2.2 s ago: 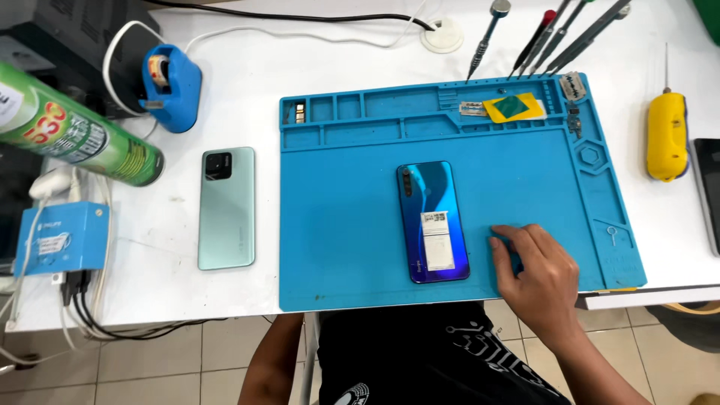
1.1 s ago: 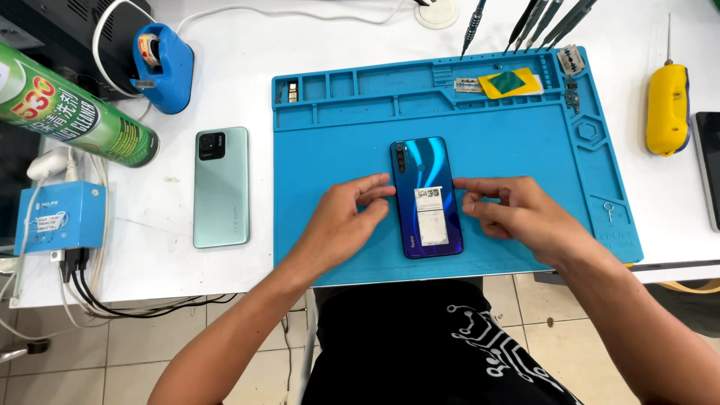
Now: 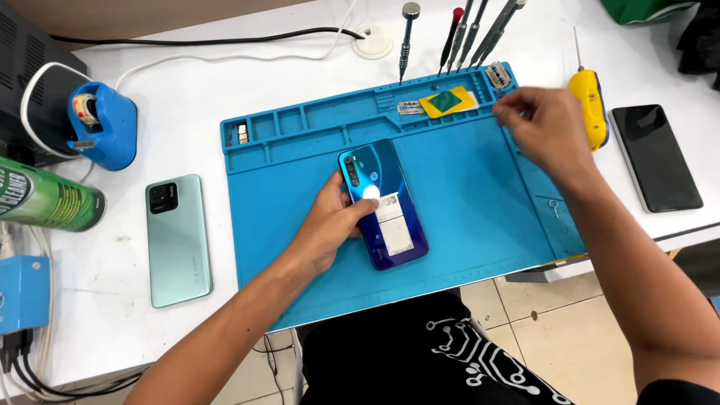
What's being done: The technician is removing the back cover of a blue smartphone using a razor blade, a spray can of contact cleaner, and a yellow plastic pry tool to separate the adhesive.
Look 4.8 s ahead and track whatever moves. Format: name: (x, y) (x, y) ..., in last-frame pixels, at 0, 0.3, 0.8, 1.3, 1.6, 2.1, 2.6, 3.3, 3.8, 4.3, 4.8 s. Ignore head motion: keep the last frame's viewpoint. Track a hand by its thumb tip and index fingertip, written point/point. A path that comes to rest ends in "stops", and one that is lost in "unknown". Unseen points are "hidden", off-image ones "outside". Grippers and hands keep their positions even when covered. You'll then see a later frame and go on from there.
blue smartphone with white sticker: (382, 205) (367, 229) (356, 238) (359, 236) (348, 247) (345, 254) stops
double-edge razor blade: (497, 75) (497, 75) (468, 78) (344, 229) (326, 262) (321, 280) (318, 283) (305, 285) (284, 276) (275, 287) (270, 298)
left hand: (375, 202)/(368, 175) (365, 218)/(361, 199) (355, 229)/(349, 205) (342, 238)/(329, 212) (331, 254)/(310, 222) (325, 262)/(304, 235) (324, 262)/(301, 233) (321, 264)/(301, 238) (322, 265)/(303, 242) (323, 272)/(305, 248) (319, 270)/(303, 250)
right hand: (497, 113)/(491, 111) (475, 91)/(478, 91) (451, 97)/(453, 89) (401, 220)/(397, 193) (377, 245)/(379, 245) (373, 261)/(374, 268) (374, 263)/(378, 271) (365, 261)/(367, 270) (352, 243)/(357, 254) (351, 245)/(355, 256) (346, 249)/(354, 257)

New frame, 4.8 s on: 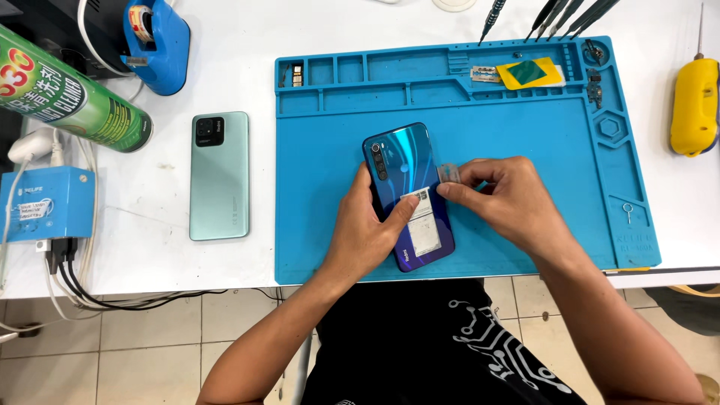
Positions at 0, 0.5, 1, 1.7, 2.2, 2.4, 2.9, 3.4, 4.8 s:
blue smartphone with white sticker: (408, 197) (407, 198) (407, 197) (409, 197) (408, 198) (408, 199) (401, 198) (404, 193) (402, 183)
double-edge razor blade: (450, 178) (451, 168) (448, 169) (450, 176) (448, 174) (448, 174) (491, 170) (482, 203) (450, 203)
left hand: (415, 192)/(399, 167) (415, 194)/(398, 166) (417, 196)/(399, 163) (418, 196)/(399, 163) (416, 200)/(399, 167) (415, 201)/(400, 170) (403, 192)/(390, 160) (401, 188)/(389, 157) (411, 182)/(392, 154)
right hand: (443, 182)/(449, 194) (454, 174)/(453, 182) (450, 174)/(447, 185) (452, 183)/(448, 193) (451, 179)/(449, 191) (449, 180)/(448, 190) (487, 175)/(493, 174) (479, 218)/(491, 195) (453, 204)/(452, 213)

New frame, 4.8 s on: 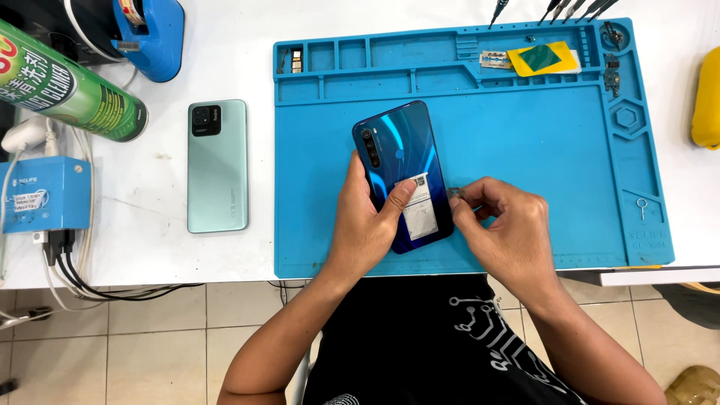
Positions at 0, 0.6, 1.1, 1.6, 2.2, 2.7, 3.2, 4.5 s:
blue smartphone with white sticker: (404, 177) (403, 177) (398, 179) (398, 181) (400, 179) (400, 177) (396, 184) (439, 190)
double-edge razor blade: (454, 197) (452, 196) (450, 198) (450, 197) (452, 195) (453, 193) (449, 201) (483, 204)
left hand: (413, 176)/(394, 145) (413, 178)/(385, 136) (410, 181)/(388, 149) (409, 180)/(391, 158) (409, 174)/(389, 156) (410, 172)/(390, 152) (405, 179)/(383, 158) (434, 187)/(423, 159)
right hand: (458, 198)/(456, 207) (458, 198)/(454, 208) (450, 204)/(455, 204) (458, 206)/(461, 215) (454, 201)/(457, 211) (452, 198)/(456, 209) (457, 190)/(459, 181) unknown

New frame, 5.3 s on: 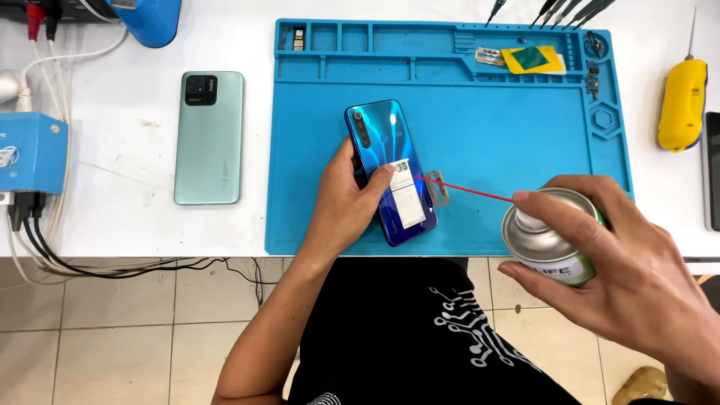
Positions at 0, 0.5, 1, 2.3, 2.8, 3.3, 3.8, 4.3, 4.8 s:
blue smartphone with white sticker: (390, 172) (390, 174) (391, 174) (392, 174) (371, 190) (394, 166) (395, 168) (391, 165) (390, 164)
double-edge razor blade: (436, 188) (435, 189) (436, 190) (440, 185) (417, 197) (445, 181) (442, 186) stops
green contact cleaner spray can: (554, 234) (554, 252) (552, 254) (688, 159) (601, 64) (632, 80) stops
left hand: (390, 162)/(388, 145) (389, 164)/(386, 149) (390, 163)/(387, 154) (390, 165)/(386, 142) (368, 183)/(362, 163) (391, 156)/(387, 132) (394, 157)/(388, 134) (393, 158)/(382, 133) (390, 159)/(381, 138)
right hand: (515, 276)/(522, 193) (511, 282)/(523, 215) (511, 285)/(519, 214) outside (605, 37)/outside (480, 173)/(475, 172) (442, 184)/(445, 195) (436, 182)/(444, 196) (433, 182)/(440, 195)

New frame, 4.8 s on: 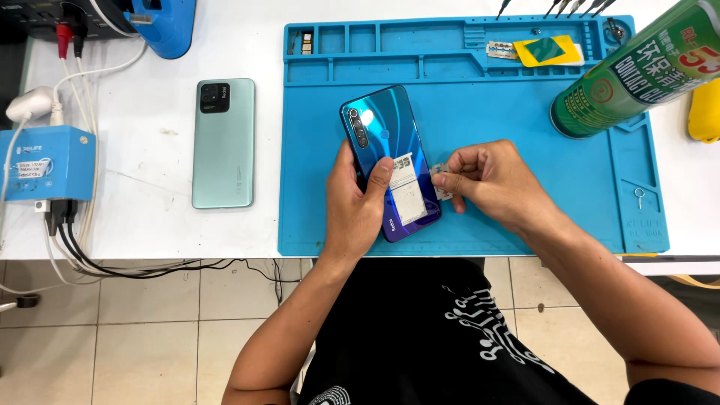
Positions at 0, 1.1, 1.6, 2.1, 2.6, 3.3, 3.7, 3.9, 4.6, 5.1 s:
blue smartphone with white sticker: (390, 162) (386, 161) (384, 163) (384, 162) (388, 166) (384, 166) (380, 165) stops
double-edge razor blade: (441, 181) (437, 182) (435, 184) (435, 182) (439, 187) (434, 191) (430, 190) (428, 189) stops
left hand: (389, 157)/(381, 135) (382, 161)/(377, 139) (381, 165)/(371, 136) (385, 164)/(377, 139) (390, 164)/(384, 142) (382, 160)/(380, 145) (378, 163)/(376, 146) (378, 162)/(376, 145) (371, 162)/(368, 137) (373, 162)/(371, 150)
right hand: (436, 180)/(443, 192) (429, 175)/(439, 188) (426, 180)/(438, 191) (427, 177)/(435, 191) (441, 189)/(448, 196) (432, 196)/(438, 202) (427, 198)/(433, 206) (424, 194)/(431, 204) (420, 199)/(431, 204) (417, 193)/(429, 204)

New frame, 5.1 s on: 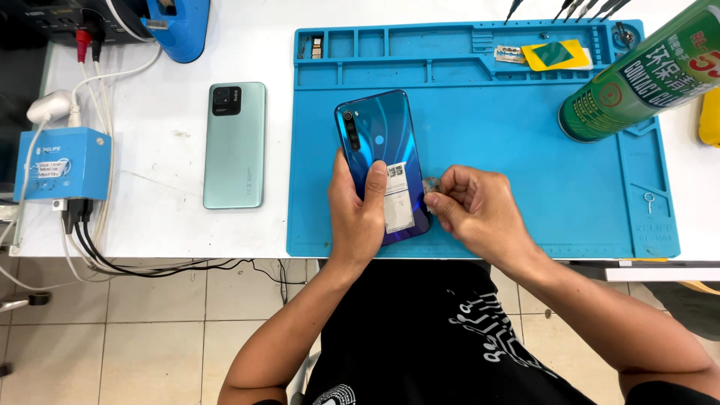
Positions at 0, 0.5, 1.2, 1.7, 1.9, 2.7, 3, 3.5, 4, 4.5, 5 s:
blue smartphone with white sticker: (382, 168) (384, 168) (397, 161) (428, 149) (413, 151) (403, 155) (405, 156) (397, 145) (375, 131) (377, 135) (378, 136)
double-edge razor blade: (431, 194) (432, 196) (447, 197) (464, 186) (451, 189) (442, 193) (445, 193) (444, 184) (433, 164) stops
yellow plastic pry card: (555, 55) (555, 55) (555, 55) (555, 55) (555, 55) (514, 51) (518, 68) (528, 153) (482, 201) (459, 197) (460, 200)
left hand: (381, 164)/(380, 152) (381, 162)/(382, 146) (398, 172)/(377, 129) (475, 189)/(385, 104) (459, 191)/(367, 103) (441, 186)/(362, 107) (446, 185)/(364, 103) (444, 177)/(351, 94) (427, 157)/(351, 107) (429, 159)/(345, 112) (430, 161)/(344, 113)
right hand: (424, 195)/(436, 206) (426, 198)/(439, 206) (435, 202)/(425, 183) (464, 180)/(450, 164) (487, 145)/(461, 147) (519, 58)/(524, 68) (524, 76)/(534, 79) (542, 144)/(559, 149) (465, 197)/(480, 133) (442, 188)/(448, 181) (446, 187)/(445, 181)

